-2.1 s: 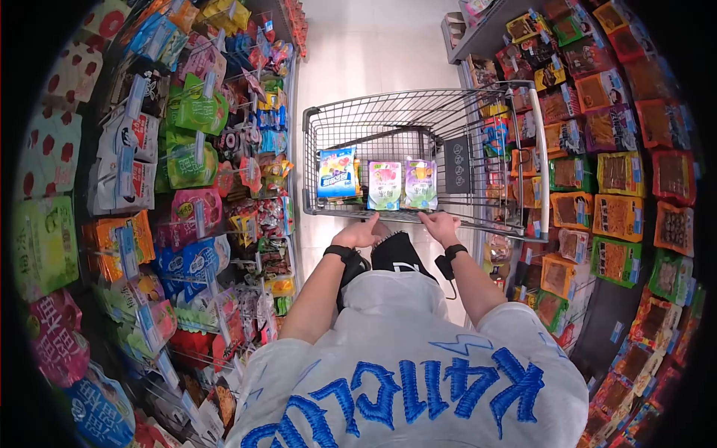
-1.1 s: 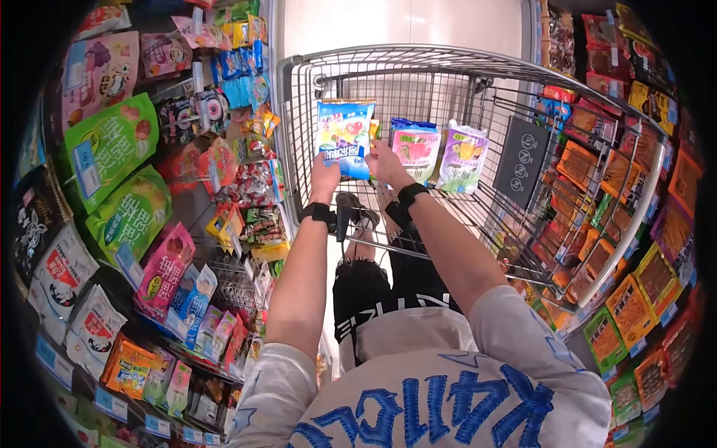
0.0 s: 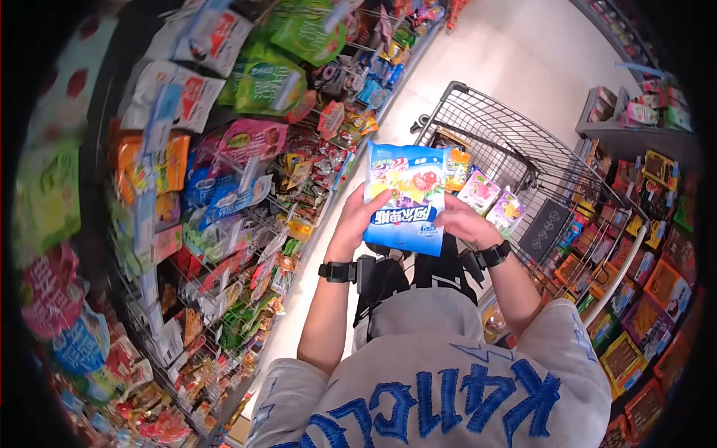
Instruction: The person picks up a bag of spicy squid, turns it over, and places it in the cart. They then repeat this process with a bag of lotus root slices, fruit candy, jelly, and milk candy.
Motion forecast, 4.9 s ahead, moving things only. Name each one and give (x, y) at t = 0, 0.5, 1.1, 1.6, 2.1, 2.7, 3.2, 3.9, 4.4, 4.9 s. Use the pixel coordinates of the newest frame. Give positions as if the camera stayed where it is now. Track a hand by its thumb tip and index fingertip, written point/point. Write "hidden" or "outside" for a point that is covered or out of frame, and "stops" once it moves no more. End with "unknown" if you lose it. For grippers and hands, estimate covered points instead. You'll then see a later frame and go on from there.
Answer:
blue Alpenliebe fruit candy bag: (406, 197) (334, 267) (235, 296) (247, 311) (243, 312) (237, 305) (233, 312) (240, 311) (230, 295) (234, 315)
left hand: (390, 193)/(391, 182) (284, 322)/(285, 300) (233, 379)/(220, 363) (224, 389)/(217, 375) (238, 396)/(224, 382) (234, 389)/(221, 387) (245, 399)/(223, 383) (237, 393)/(231, 376) (239, 392)/(225, 383) (233, 386)/(229, 369)
right hand: (437, 222)/(419, 195) (309, 293)/(304, 284) (243, 376)/(229, 358) (241, 378)/(228, 360) (245, 389)/(229, 369) (241, 389)/(227, 373) (245, 398)/(226, 378) (248, 391)/(235, 374) (239, 382)/(229, 370) (247, 392)/(234, 381)

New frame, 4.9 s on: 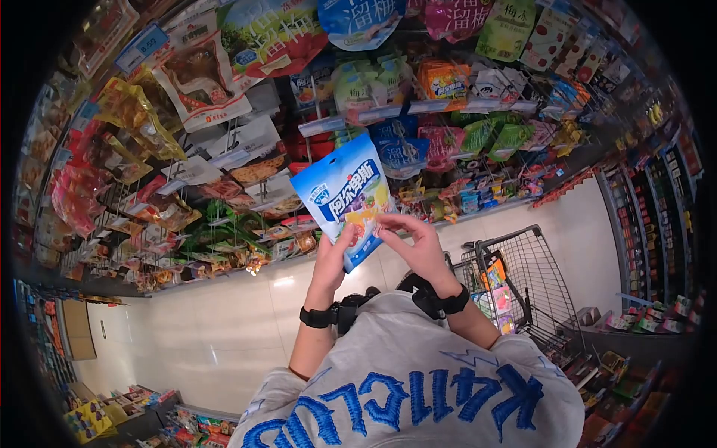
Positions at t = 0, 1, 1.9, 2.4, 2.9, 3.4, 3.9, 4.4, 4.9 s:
blue Alpenliebe fruit candy bag: (346, 202) (375, 229) (375, 210) (367, 214) (356, 197) (332, 195) (322, 179) (324, 157) (324, 152)
left hand: (349, 225)/(352, 214) (353, 239)/(346, 215) (335, 220)/(335, 210) (314, 215)/(333, 219) (320, 217)/(339, 222) (327, 219)/(318, 218) (323, 201)/(313, 202) (319, 177)/(311, 173) (317, 167)/(309, 158)
right hand: (382, 238)/(381, 218) (403, 226)/(408, 215) (406, 216)/(407, 201) (421, 201)/(404, 207) (406, 210)/(392, 205) (355, 164)/(352, 157) (354, 143)/(348, 132) (351, 145)/(341, 130) (351, 153)/(337, 136)

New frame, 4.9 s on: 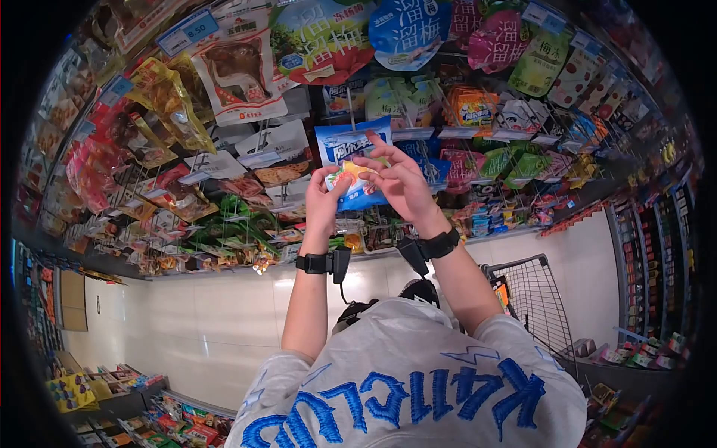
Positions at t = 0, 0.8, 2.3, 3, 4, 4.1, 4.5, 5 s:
blue Alpenliebe fruit candy bag: (355, 165) (359, 165) (355, 167) (354, 161) (361, 162) (360, 161) (349, 136) (349, 136)
left hand: (347, 178)/(339, 169) (350, 180)/(331, 152) (348, 162)/(324, 135) (347, 157)/(323, 124) (356, 166)/(335, 139) (355, 167)/(333, 141) (340, 192)/(320, 173) (383, 235)/(371, 219)
right hand: (386, 171)/(375, 153) (367, 172)/(352, 154) (369, 184)/(359, 169) (362, 165)/(363, 135) (370, 167)/(390, 132) (373, 169)/(391, 135) (413, 225)/(413, 228) (560, 340)/(577, 311)

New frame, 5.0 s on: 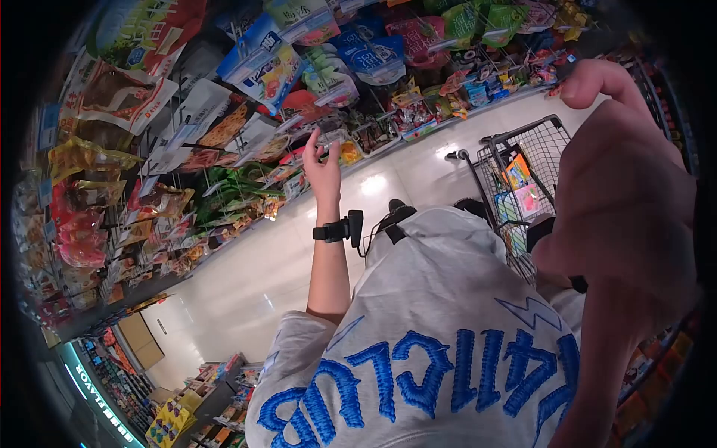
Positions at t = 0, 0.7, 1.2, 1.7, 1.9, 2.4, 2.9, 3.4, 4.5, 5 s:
pink and green peach jelly pouch: (529, 199) (529, 199) (529, 199) (529, 199) (529, 199) (529, 199) (524, 203) (542, 189) (399, 132) (335, 128)
left hand: (336, 143)/(318, 131) (430, 140)/(410, 122) (431, 114)/(415, 94) (436, 111)/(428, 95) (469, 111)/(464, 102) (541, 179)/(537, 176) (526, 193)/(521, 188) (551, 186)/(546, 181) (406, 157)/(408, 148) (354, 177)/(342, 155)
right hand: (552, 308)/(595, 235) (662, 268)/(666, 237) (642, 292)/(647, 252) (501, 165)/(509, 184) (522, 202)/(524, 211) (532, 227)/(527, 234) (523, 216)/(524, 221) (545, 202)/(540, 203) (446, 147)/(433, 131) (371, 176)/(360, 155)

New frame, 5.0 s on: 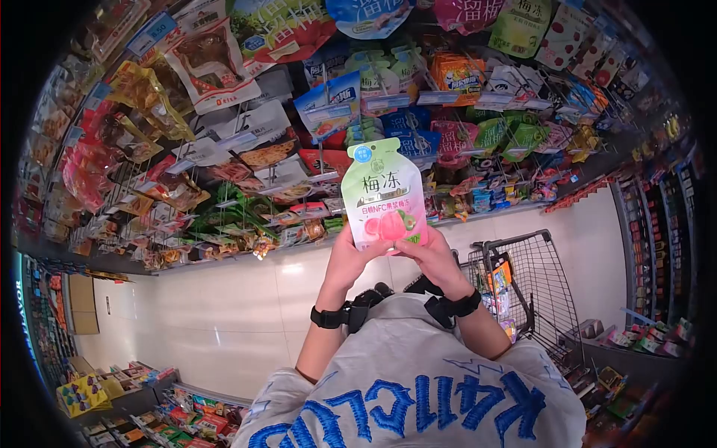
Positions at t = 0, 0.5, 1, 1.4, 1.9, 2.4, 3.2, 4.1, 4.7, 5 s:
pink and green peach jelly pouch: (383, 196) (399, 197) (409, 191) (397, 188) (377, 187) (404, 194) (405, 189) (391, 198) (403, 245) (397, 205)
left hand: (387, 241)/(382, 220) (399, 244)/(392, 219) (403, 237)/(394, 213) (381, 229)/(373, 209) (371, 220)/(376, 208) (390, 227)/(384, 210) (393, 228)/(383, 206) (379, 227)/(378, 213) (381, 243)/(383, 226) (373, 231)/(366, 213)
right hand: (401, 244)/(395, 225) (411, 245)/(404, 229) (420, 238)/(415, 223) (411, 235)/(406, 219) (421, 222)/(422, 204) (415, 231)/(409, 217) (413, 230)/(408, 214) (411, 239)/(408, 216) (418, 237)/(414, 220) (418, 232)/(418, 211)

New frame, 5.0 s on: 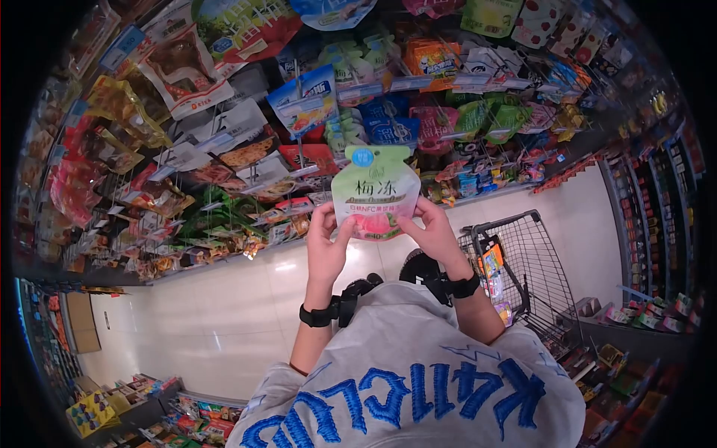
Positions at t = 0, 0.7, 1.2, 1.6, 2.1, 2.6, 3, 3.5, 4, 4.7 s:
pink and green peach jelly pouch: (375, 194) (375, 211) (365, 211) (361, 177) (357, 150) (358, 134) stops
left hand: (353, 222)/(344, 204) (332, 214)/(344, 206) (311, 212)/(339, 205) (350, 210)/(342, 203) (352, 179)/(345, 173) (352, 163)/(346, 157) (356, 157)/(352, 147) (356, 158)/(349, 145) (356, 152)/(349, 135) (356, 156)/(346, 139)
right hand: (399, 220)/(397, 198) (416, 205)/(400, 196) (412, 201)/(391, 198) (397, 195)/(390, 177) (378, 108)/(369, 96) (404, 106)/(392, 88) (400, 106)/(387, 88) stops

